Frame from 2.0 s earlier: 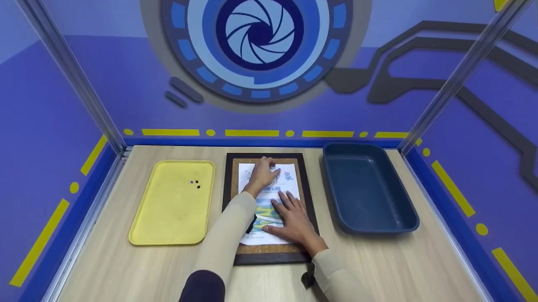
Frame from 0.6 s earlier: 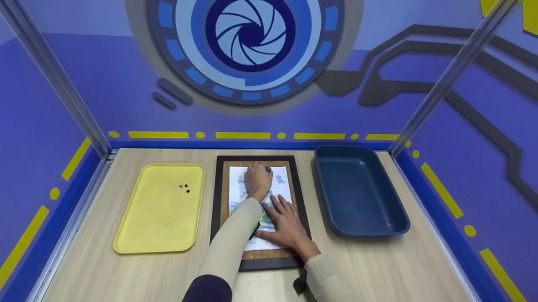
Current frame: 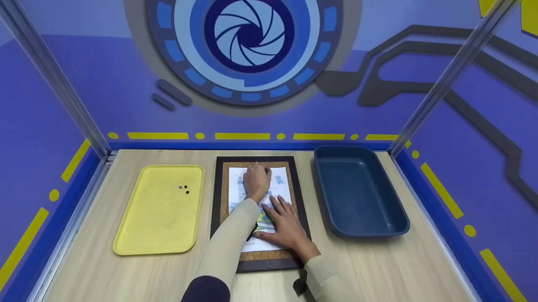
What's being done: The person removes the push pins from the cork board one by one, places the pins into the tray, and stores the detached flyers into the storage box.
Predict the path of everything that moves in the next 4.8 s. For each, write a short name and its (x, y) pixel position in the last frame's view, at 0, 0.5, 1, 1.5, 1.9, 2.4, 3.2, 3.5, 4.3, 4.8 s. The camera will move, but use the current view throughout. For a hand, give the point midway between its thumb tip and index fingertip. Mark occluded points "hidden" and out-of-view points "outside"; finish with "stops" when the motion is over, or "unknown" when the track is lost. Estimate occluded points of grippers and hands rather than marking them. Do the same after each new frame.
left hand: (273, 174) (273, 174) (272, 173) (270, 171) (267, 167) (260, 163) (197, 176) (185, 186) (187, 193) (188, 190)

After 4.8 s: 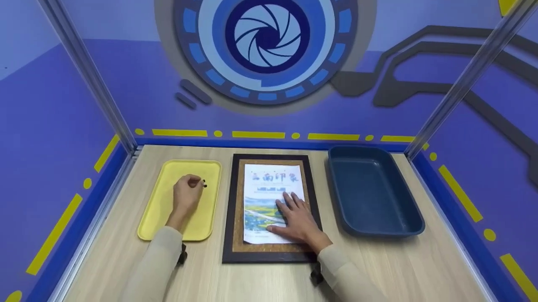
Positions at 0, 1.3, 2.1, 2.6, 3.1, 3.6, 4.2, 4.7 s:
illustrated landscape flyer: (274, 202) (274, 202) (275, 202) (275, 202) (274, 203) (274, 204) (272, 204) (279, 186)
left hand: (206, 183) (251, 187) (247, 187) (248, 187) (249, 185) (248, 186) (248, 185) (250, 174)
right hand: (275, 216) (305, 203) (303, 210) (302, 210) (304, 210) (304, 210) (303, 212) (313, 197)

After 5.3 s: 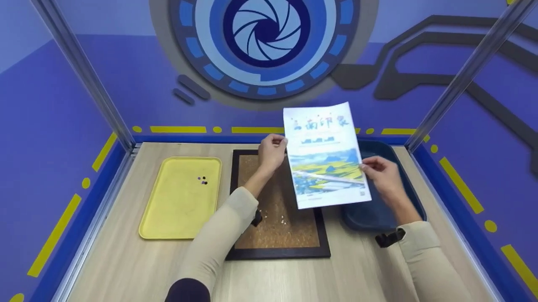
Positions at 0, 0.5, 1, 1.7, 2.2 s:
illustrated landscape flyer: (325, 155) (357, 153) (372, 159) (375, 175) (375, 180)
left hand: (289, 143) (319, 139) (336, 145) (343, 159) (343, 165)
right hand: (364, 167) (396, 164) (410, 171) (410, 186) (409, 191)

